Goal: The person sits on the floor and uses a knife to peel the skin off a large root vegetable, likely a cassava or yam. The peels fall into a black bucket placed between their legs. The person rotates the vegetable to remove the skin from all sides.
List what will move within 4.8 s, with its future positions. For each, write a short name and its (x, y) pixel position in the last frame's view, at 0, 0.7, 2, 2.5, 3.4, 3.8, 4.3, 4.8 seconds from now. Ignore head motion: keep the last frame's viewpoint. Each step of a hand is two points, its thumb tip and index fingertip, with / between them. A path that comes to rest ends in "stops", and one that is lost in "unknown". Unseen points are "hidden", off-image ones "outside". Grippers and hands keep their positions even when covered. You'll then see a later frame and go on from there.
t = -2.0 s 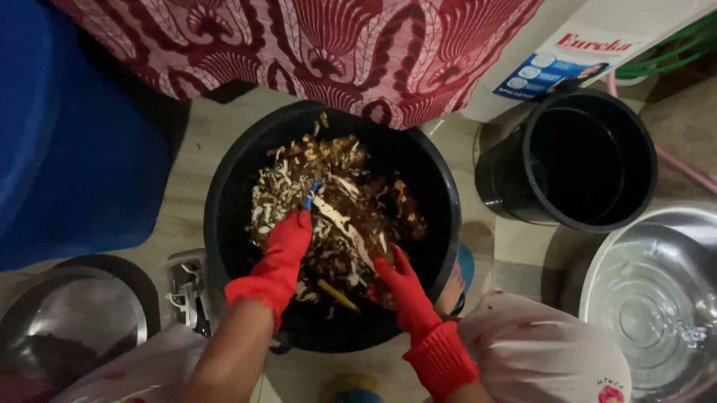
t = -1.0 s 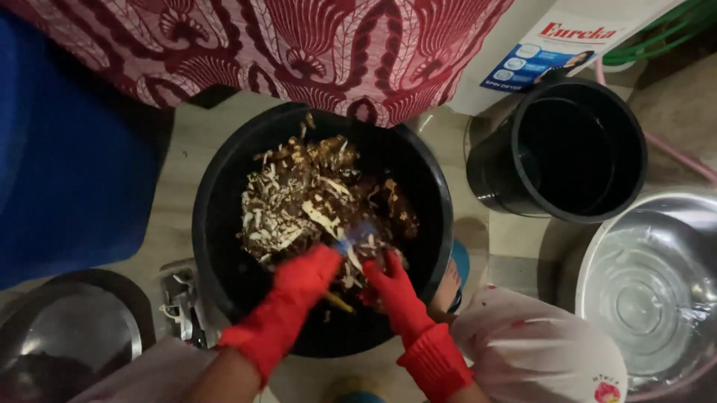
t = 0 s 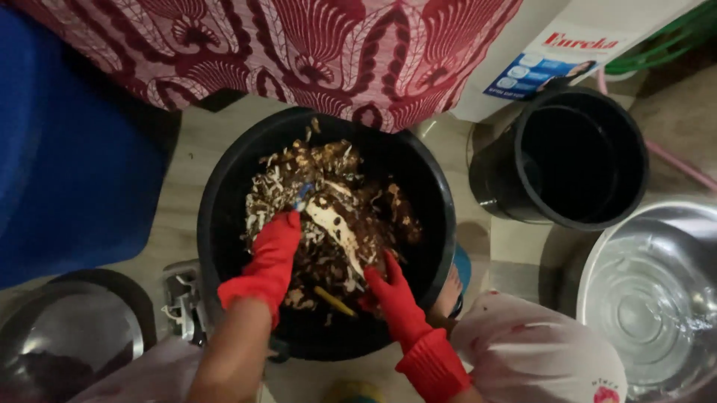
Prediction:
blue-handled peeler: (300, 203) (299, 209) (320, 209) (357, 250) (299, 208) (301, 210) (307, 211) (306, 204)
left hand: (298, 212)/(295, 226) (295, 217)/(290, 228) (315, 220)/(307, 233) (342, 258)/(330, 265) (301, 219)/(303, 232) (303, 220)/(300, 228) (307, 225)/(302, 234) (303, 216)/(299, 225)
right hand: (370, 268)/(387, 251) (365, 275)/(388, 247) (366, 276)/(392, 244) (368, 279)/(391, 244) (361, 278)/(386, 250) (354, 281)/(384, 254) (361, 282)/(386, 252) (364, 284)/(387, 245)

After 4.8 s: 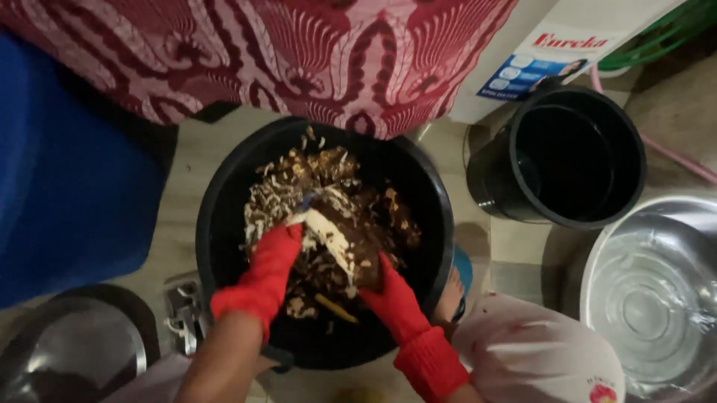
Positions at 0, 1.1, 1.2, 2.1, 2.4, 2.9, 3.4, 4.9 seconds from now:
blue-handled peeler: (303, 210) (297, 212) (290, 219) (315, 219) (312, 218) (319, 235) (306, 215) (316, 231)
large long root vegetable: (343, 242) (346, 239) (344, 245) (350, 242) (348, 245) (350, 250) (350, 243) (354, 252)
left hand: (299, 222)/(296, 231) (290, 222)/(287, 237) (292, 225)/(297, 244) (311, 235)/(301, 235) (302, 229)/(301, 234) (315, 250)/(311, 256) (304, 234)/(297, 235) (318, 253)/(314, 265)
right hand: (361, 289)/(383, 249) (362, 292)/(376, 253) (362, 289)/(374, 254) (367, 290)/(373, 245) (365, 290)/(376, 247) (376, 288)/(368, 248) (375, 285)/(373, 251) (393, 296)/(382, 258)

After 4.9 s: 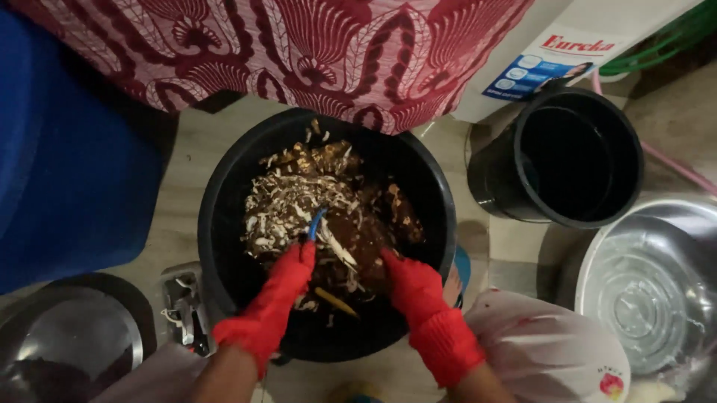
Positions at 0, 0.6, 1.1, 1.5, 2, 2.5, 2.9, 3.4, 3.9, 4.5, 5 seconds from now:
blue-handled peeler: (315, 226) (308, 229) (333, 239) (274, 203) (273, 187) (276, 193) (318, 228) (268, 207) (332, 228) (328, 227) (336, 224)
large long root vegetable: (354, 247) (355, 249) (333, 222) (326, 215) (325, 210) (326, 214) (315, 217) (319, 211) (313, 218) (310, 214) (317, 216)
left hand: (317, 248)/(312, 260) (302, 238)/(293, 241) (316, 255)/(314, 252) (275, 217)/(258, 220) (277, 203)/(272, 207) (274, 209)/(265, 212) (310, 248)/(298, 248) (270, 228)/(269, 234) (287, 231)/(281, 236) (317, 246)/(307, 242) (281, 241)/(273, 237)
right hand: (393, 292)/(382, 254) (395, 292)/(385, 247) (382, 258)/(359, 214) (381, 257)/(354, 209) (383, 247)/(354, 208) (386, 246)/(351, 211) (385, 248)/(348, 214) (374, 229)/(362, 224) (365, 240)/(355, 211) (382, 228)/(351, 203) (381, 224)/(361, 203)

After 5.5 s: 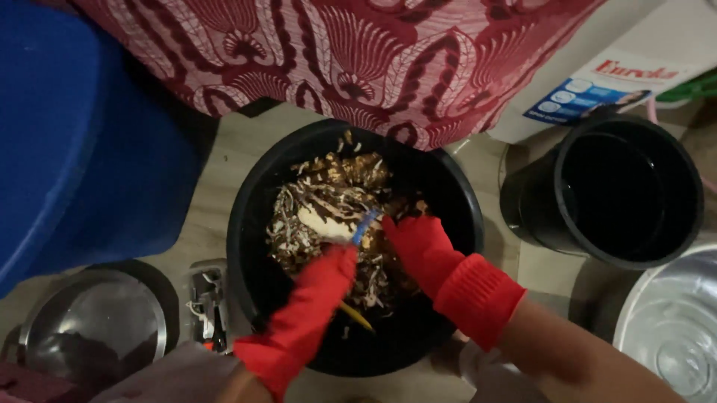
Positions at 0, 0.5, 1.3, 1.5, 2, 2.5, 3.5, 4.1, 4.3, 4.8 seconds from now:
blue-handled peeler: (362, 231) (359, 227) (323, 213) (271, 222) (315, 208) (290, 226) (288, 217) (321, 243) (323, 261) (318, 267)
large long root vegetable: (344, 225) (343, 220) (345, 228) (348, 226) (350, 226) (351, 231) (352, 234) (364, 266) (380, 280) (425, 318)
left hand: (340, 255)/(325, 252) (346, 237)/(336, 243) (305, 218)/(304, 236) (290, 238)/(276, 246) (305, 219)/(295, 228) (291, 240)/(291, 248) (297, 234)/(307, 241) (355, 274)/(342, 254) (361, 294)/(347, 270) (336, 298)/(333, 284)
right hand: (415, 246)/(386, 218) (416, 255)/(387, 217) (419, 241)/(393, 225) (424, 243)/(401, 232) (429, 246)/(400, 230) (427, 239)/(404, 229) (409, 279)/(398, 249) (340, 315)/(345, 260) (341, 307)/(360, 271) (425, 308)/(430, 272)

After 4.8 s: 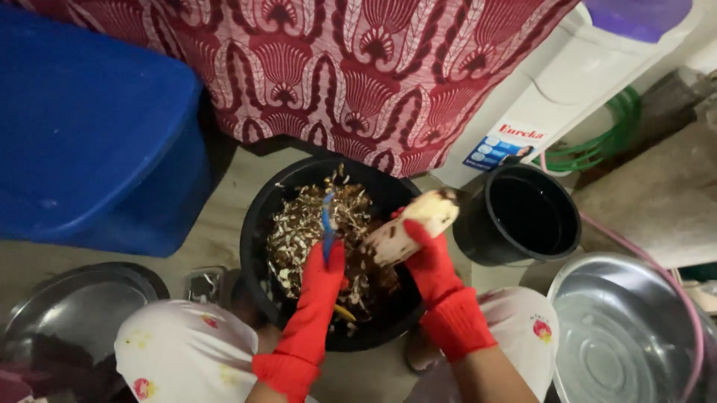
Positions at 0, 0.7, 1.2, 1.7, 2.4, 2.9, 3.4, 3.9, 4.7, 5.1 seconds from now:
blue-handled peeler: (327, 227) (287, 201) (331, 204) (327, 223) (328, 232) (326, 224) (325, 223) (343, 233) (363, 251) (355, 247)
large long root vegetable: (406, 233) (363, 254) (375, 275) (385, 282) (387, 284) (392, 288) (391, 280) (399, 278) stops
left hand: (341, 244)/(334, 247) (311, 196)/(306, 212) (345, 218)/(331, 217) (324, 237)/(322, 239) (331, 245)/(325, 250) (326, 238)/(323, 249) (329, 241)/(325, 252) (348, 247)/(342, 257) (358, 268)/(358, 269) (355, 265)/(354, 274)
right hand: (406, 219)/(407, 206) (393, 279)/(390, 249) (365, 282)/(371, 241) (391, 295)/(373, 274) (394, 288)/(373, 285) (401, 293)/(379, 288) (406, 285)/(379, 293) (420, 275)/(386, 279) stops

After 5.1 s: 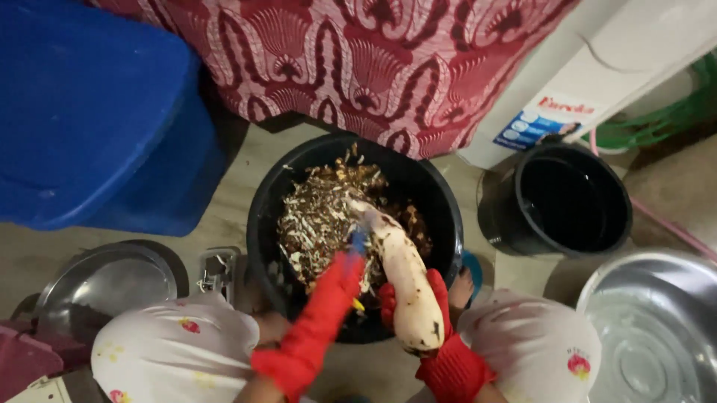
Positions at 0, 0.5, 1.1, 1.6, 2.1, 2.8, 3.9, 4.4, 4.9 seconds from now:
blue-handled peeler: (357, 241) (350, 232) (329, 231) (353, 186) (330, 202) (357, 239) (363, 243) (359, 224) (354, 224)
large long root vegetable: (403, 274) (407, 272) (408, 278) (386, 286) (391, 288) (394, 287) (407, 288) (408, 287) (401, 283)
left hand: (356, 260)/(356, 268) (352, 257)/(352, 262) (322, 216)/(345, 224) (361, 207)/(357, 204) (327, 219)/(322, 226) (344, 257)/(340, 250) (351, 264)/(353, 255) (353, 247)/(355, 247) (370, 224)/(372, 226)
right hand: (431, 272)/(388, 276) (440, 274)/(398, 275) (448, 278)/(399, 278) (383, 285)/(381, 268) (389, 282)/(384, 263) (396, 274)/(372, 288) (422, 276)/(384, 276) (424, 272)/(383, 273) (416, 271)/(372, 278)

